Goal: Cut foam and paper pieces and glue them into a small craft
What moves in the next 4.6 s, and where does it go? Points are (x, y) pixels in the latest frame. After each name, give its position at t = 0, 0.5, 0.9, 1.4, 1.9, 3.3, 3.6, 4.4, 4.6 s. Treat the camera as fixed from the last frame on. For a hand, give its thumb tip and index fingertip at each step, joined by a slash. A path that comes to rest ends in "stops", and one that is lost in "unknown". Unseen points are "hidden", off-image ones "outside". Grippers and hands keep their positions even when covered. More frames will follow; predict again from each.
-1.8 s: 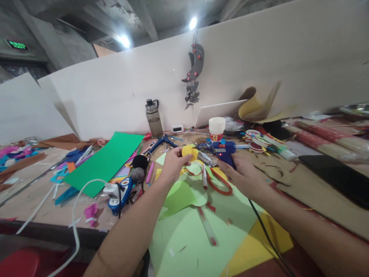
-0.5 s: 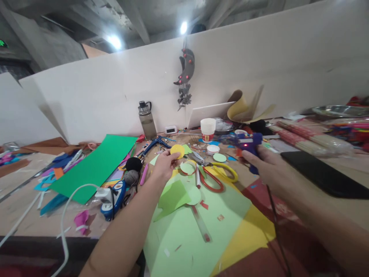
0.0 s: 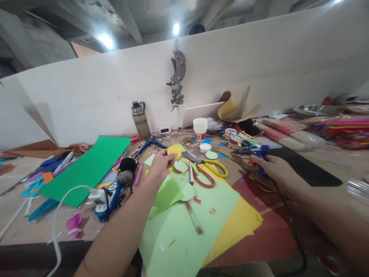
blue hot glue gun: (261, 155) (260, 163) stops
yellow paper circle: (174, 152) (171, 150) (172, 151) (178, 155) (182, 158) (188, 162) (188, 162) (187, 167) (187, 167)
small green paper leaf: hidden hidden hidden (198, 157) (193, 158) (191, 155) stops
left hand: (180, 154)/(175, 151) (177, 152)/(172, 149) (178, 153)/(172, 150) (182, 156)/(179, 153) (188, 160)/(185, 156) (193, 163)/(189, 161) (193, 160)/(189, 161) (188, 162)/(187, 163) (188, 162)/(187, 163)
right hand: (251, 154)/(257, 165) (249, 157)/(261, 164) (197, 163)/(194, 159) (199, 153)/(200, 154) (193, 147)/(194, 142) (192, 152)/(192, 146) (192, 152)/(191, 147) (189, 154)/(189, 148) (188, 156)/(189, 149)

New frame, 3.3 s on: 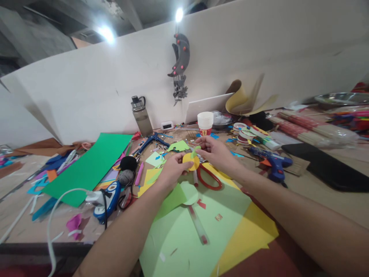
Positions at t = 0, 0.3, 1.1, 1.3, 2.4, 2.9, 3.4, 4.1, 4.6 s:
yellow paper circle: (191, 162) (191, 162) (190, 167) (190, 167) (193, 153) (195, 155) (194, 159) (184, 155) (193, 153)
small green paper leaf: (194, 154) (194, 154) (192, 157) (192, 156) (199, 140) (202, 144) (199, 149) (182, 145) (196, 142)
left hand: (196, 163)/(192, 160) (196, 159)/(192, 160) (191, 161)/(190, 162) (191, 161)/(190, 162) (192, 152)/(188, 159) (195, 158)/(192, 159) (195, 158)/(191, 161) (184, 156)/(181, 157) (179, 154)/(178, 159)
right hand: (196, 150)/(195, 144) (195, 151)/(194, 144) (192, 153)/(192, 146) (191, 156)/(192, 147) (204, 147)/(207, 124) (199, 152)/(200, 134) (196, 154)/(197, 137) (196, 152)/(194, 152) (198, 153)/(198, 154)

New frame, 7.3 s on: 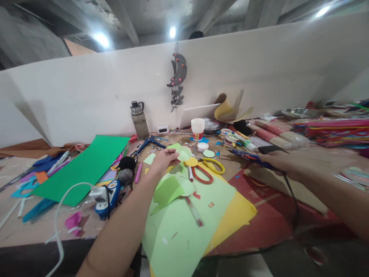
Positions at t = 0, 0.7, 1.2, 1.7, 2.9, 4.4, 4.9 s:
blue hot glue gun: (257, 159) (246, 141) (208, 149) (205, 152) (205, 152) (218, 149) (259, 153)
right hand: (255, 154)/(255, 164) (240, 151)/(244, 148) (204, 158)/(202, 153) (204, 161)/(202, 160) (204, 161)/(204, 162) (211, 156)/(220, 160) (254, 156)/(262, 165)

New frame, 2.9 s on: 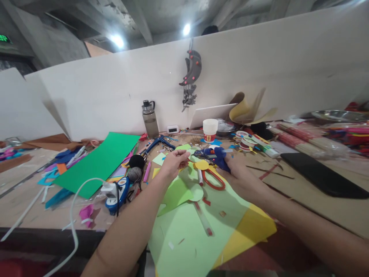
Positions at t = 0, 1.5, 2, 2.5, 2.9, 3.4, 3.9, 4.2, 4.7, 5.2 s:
blue hot glue gun: (219, 155) (233, 154) (283, 160) (279, 165) (275, 169) stops
yellow paper circle: (202, 165) (202, 165) (202, 165) (202, 165) (198, 163) (202, 164) (208, 154) (203, 154) (200, 157) (200, 159)
small green paper leaf: hidden hidden hidden hidden hidden hidden (211, 144) (205, 144) (201, 147) (200, 148)
pale green layered paper circle: (194, 157) (194, 156) (196, 154) (190, 149) (187, 148) (189, 150) (189, 150) (192, 156) (194, 160) (196, 163)
left hand: (193, 152)/(188, 153) (190, 151)/(187, 152) (191, 152)/(189, 153) (185, 148)/(183, 149) (182, 147)/(179, 148) (185, 148)/(181, 149) (185, 149)/(181, 149) (191, 153)/(186, 152) (193, 155)/(190, 153) (195, 156)/(190, 154)
right hand: (217, 165)/(216, 166) (226, 160)/(235, 166) (277, 163)/(286, 174) unknown

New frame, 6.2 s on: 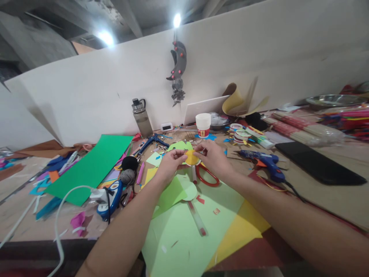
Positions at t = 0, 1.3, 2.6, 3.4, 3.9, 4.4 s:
yellow paper circle: (191, 158) (191, 159) (193, 162) (188, 155) (188, 160) (188, 166)
pale green layered paper circle: (194, 163) (194, 165) (195, 168) (191, 167) (188, 166) (188, 173)
right hand: (195, 153)/(195, 152) (193, 154)/(193, 153) (194, 149)/(193, 155) (194, 154)/(192, 157) (194, 155)/(192, 159) (191, 157)/(193, 162)

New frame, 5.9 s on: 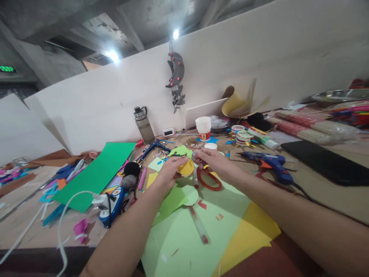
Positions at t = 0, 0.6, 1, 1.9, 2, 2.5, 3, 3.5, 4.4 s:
yellow paper circle: (186, 167) (188, 169) (184, 163) (187, 163) (184, 161) (176, 157) (177, 159) (177, 159) (181, 158)
small green paper leaf: (189, 154) (191, 155) (182, 151) (185, 153) (183, 150) hidden hidden hidden hidden
pale green layered paper circle: (187, 173) (190, 174) (186, 169) (190, 168) (188, 166) (177, 162) hidden hidden (185, 154)
small green paper leaf: hidden hidden hidden hidden hidden (187, 168) (185, 166) (190, 167) (196, 158)
left hand: (191, 158)/(188, 161) (193, 160)/(189, 161) (184, 155)/(182, 157) (188, 159)/(185, 161) (184, 157)/(182, 159) (174, 154)/(173, 154) (178, 156)/(175, 158) (176, 157)/(174, 157) (180, 158)/(178, 156)
right hand: (193, 151)/(198, 159) (197, 154)/(200, 158) (192, 154)/(192, 157) (191, 157)/(193, 155) (195, 154)/(196, 153) (200, 150)/(199, 155) (187, 175)/(184, 172) (197, 170)/(189, 168) (193, 156)/(194, 158)

